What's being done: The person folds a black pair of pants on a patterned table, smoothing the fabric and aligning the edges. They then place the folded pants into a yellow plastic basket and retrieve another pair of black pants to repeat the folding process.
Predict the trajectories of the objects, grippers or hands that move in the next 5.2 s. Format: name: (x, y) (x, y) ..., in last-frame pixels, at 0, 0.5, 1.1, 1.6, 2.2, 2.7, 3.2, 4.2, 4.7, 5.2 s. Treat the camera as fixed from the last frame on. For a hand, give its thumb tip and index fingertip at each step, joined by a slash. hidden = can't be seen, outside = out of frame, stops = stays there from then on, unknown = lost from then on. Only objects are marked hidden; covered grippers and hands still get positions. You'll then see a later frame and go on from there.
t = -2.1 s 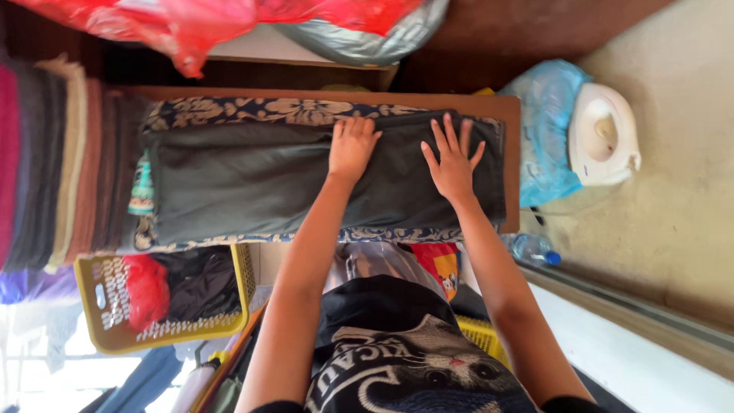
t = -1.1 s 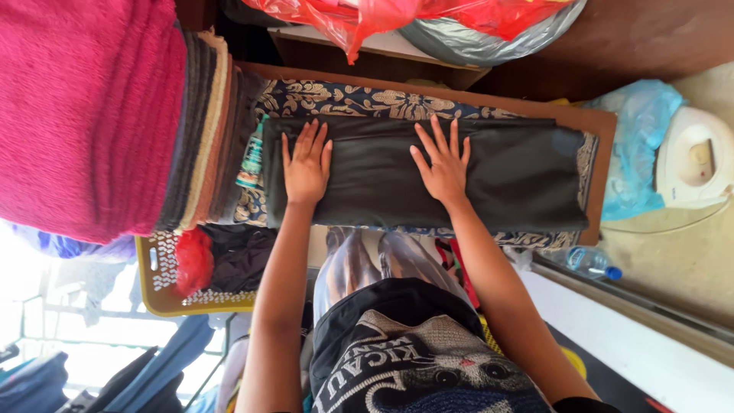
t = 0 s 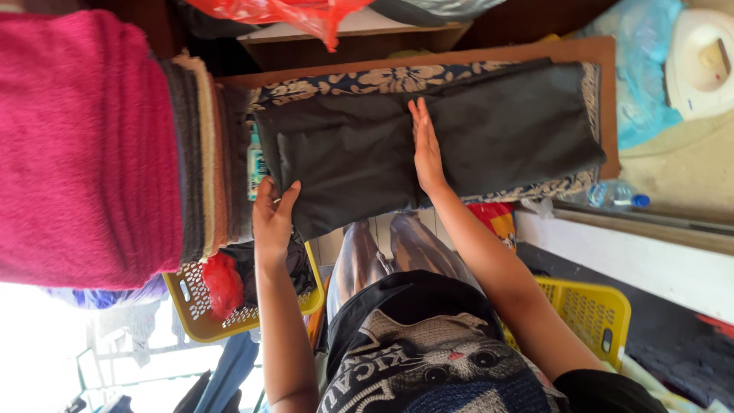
black pants: (419, 143) (453, 132) (570, 104) (512, 131) (522, 133) (518, 139) (524, 151) (520, 134) stops
left hand: (295, 186)/(290, 183) (369, 150)/(361, 156) (565, 110)/(549, 108) (603, 137)/(604, 129) (516, 160)/(506, 123) (519, 155)/(501, 118) (549, 119)/(544, 97) (526, 104)/(517, 77) (501, 148)/(485, 114) (518, 134)/(503, 94)
right hand: (430, 121)/(426, 98) (461, 144)/(441, 122) (587, 128)/(553, 117) (587, 154)/(581, 145) (549, 136)/(564, 108) (541, 124)/(561, 97) (557, 116)/(564, 95) (598, 81)/(616, 68) (546, 129)/(565, 97) (552, 109)/(566, 83)

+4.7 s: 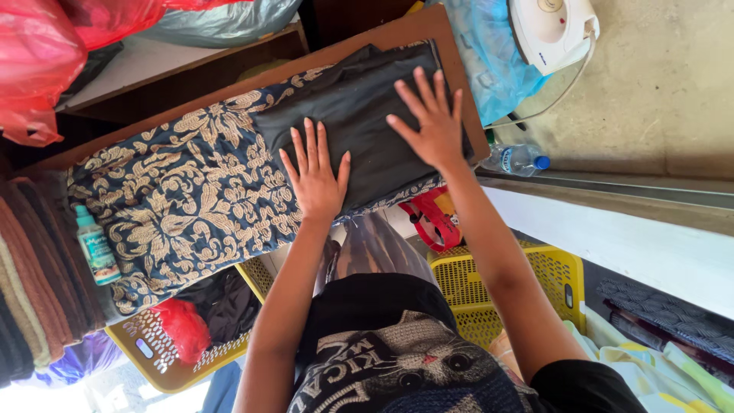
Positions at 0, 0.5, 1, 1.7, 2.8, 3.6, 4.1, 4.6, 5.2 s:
black pants: (365, 132) (365, 132) (380, 143) (387, 141) (372, 135) (372, 135) (368, 134) (317, 153) (273, 174)
left hand: (348, 155)/(318, 125) (361, 135)/(331, 99) (376, 115)/(357, 84) (350, 93)/(323, 103) (376, 152)/(349, 117) (337, 161)/(308, 133) (343, 209)/(289, 182) (277, 232)/(227, 195) (211, 228)/(203, 217)
right hand: (388, 123)/(397, 84) (391, 99)/(397, 68) (381, 96)/(384, 79) (383, 73)/(408, 65) (386, 123)/(389, 88) (411, 111)/(419, 74) (433, 163)/(447, 159) (414, 172)/(412, 165) (321, 173)/(334, 165)

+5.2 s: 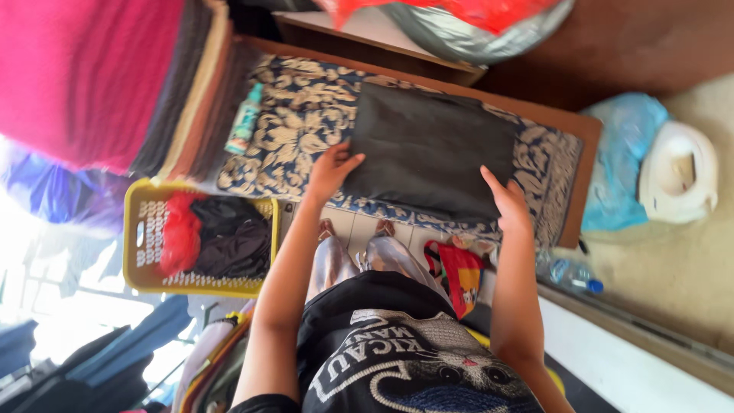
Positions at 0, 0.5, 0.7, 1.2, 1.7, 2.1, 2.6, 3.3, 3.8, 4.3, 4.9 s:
black pants: (430, 149) (396, 153) (379, 148) (368, 138) (366, 129) (250, 9) (188, 15) outside stops
left hand: (358, 158)/(348, 146) (332, 182)/(321, 173) (318, 192)/(311, 183) (325, 188)/(313, 181) (317, 197)/(299, 181) (222, 146)/(185, 132) (210, 116)/(173, 132) (217, 81)/(145, 74) (250, 56)/(190, 30) (224, 106)/(165, 94) (288, 331)/(252, 337)
right hand: (484, 171)/(485, 173) (448, 163)/(455, 145) (432, 149)/(437, 128) (423, 137)/(426, 117) (430, 116)/(433, 86) outside outside outside (250, 19)/outside (268, 27)/outside (292, 315)/(260, 294)

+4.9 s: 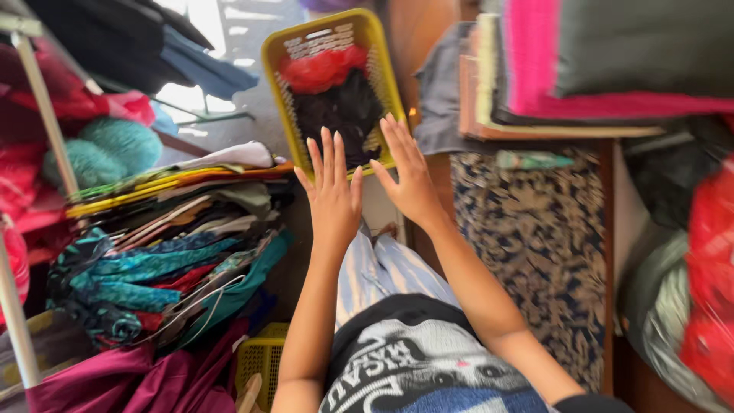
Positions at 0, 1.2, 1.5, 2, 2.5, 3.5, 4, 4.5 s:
black garment: (358, 103) (358, 103) (324, 150) (327, 172) (349, 141) (308, 123) (400, 148) (367, 159)
left hand: (359, 172)/(336, 137) (288, 210)/(273, 191) (293, 206)/(278, 188) (304, 216)/(282, 191) (331, 175)/(327, 148) (226, 65)/(200, 23) (362, 117)/(365, 98) (286, 113)/(256, 95)
right hand: (376, 167)/(388, 123) (320, 176)/(326, 163) (324, 189)/(330, 184) (360, 172)/(357, 165) (411, 95)/(415, 77) (411, 132)/(406, 135) (411, 130)/(428, 78) (459, 139)/(453, 132)

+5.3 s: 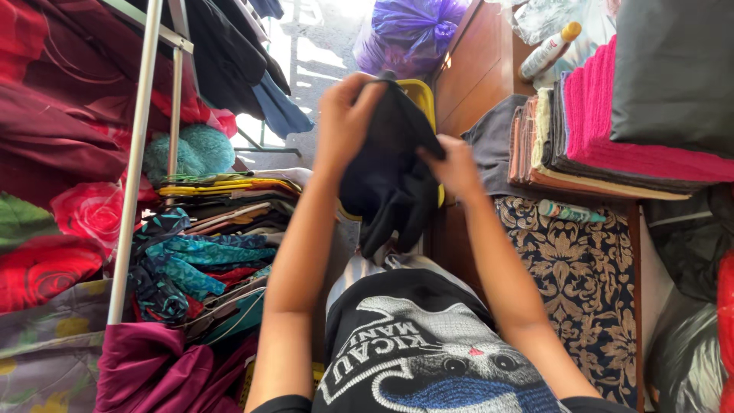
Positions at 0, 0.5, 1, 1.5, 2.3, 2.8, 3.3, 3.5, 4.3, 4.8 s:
black garment: (390, 166) (409, 156) (384, 161) (355, 158) (385, 131) (365, 136) (312, 141) (315, 142) (327, 127) (355, 111)
left hand: (380, 89)/(381, 90) (406, 151)/(386, 92) (357, 133)/(369, 97) (341, 99)/(347, 81) (364, 131)/(337, 77) (308, 82)/(291, 71) (219, 84)/(219, 75) (260, 95)/(262, 76) (196, 49)/(194, 53) (256, 48)/(251, 47)
right hand: (418, 149)/(425, 140) (444, 128)/(448, 115) (432, 151)/(429, 126) (372, 180)/(370, 165) (444, 77)/(433, 63) (458, 93)/(460, 84) (443, 121)/(436, 114) (405, 139)/(395, 119) (435, 106)/(447, 83) (467, 97)/(478, 76)

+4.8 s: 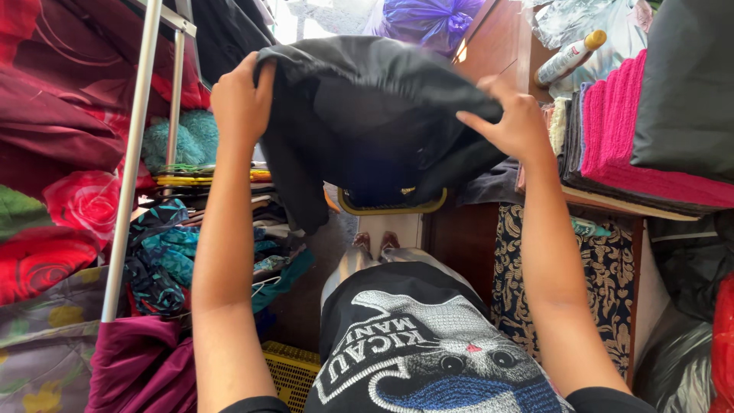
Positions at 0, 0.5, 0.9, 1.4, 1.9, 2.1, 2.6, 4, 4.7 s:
black garment: (367, 120) (378, 121) (386, 105) (399, 138) (395, 135) (385, 139) (399, 125) (387, 133) (447, 130)
left hand: (273, 59)/(267, 57) (292, 68)/(296, 45) (343, 93)/(342, 44) (340, 103)/(341, 83) (341, 85)/(350, 70) (344, 73)/(351, 66) (353, 100)/(355, 66) (364, 105)/(384, 87) (486, 193)/(460, 143)
right hand: (477, 107)/(487, 88) (465, 90)/(472, 60) (464, 77)/(466, 49) (477, 110)/(494, 103) (445, 110)/(466, 96) (430, 133)/(439, 102) (436, 70)/(439, 68) (405, 149)/(415, 116) (442, 170)/(453, 151)

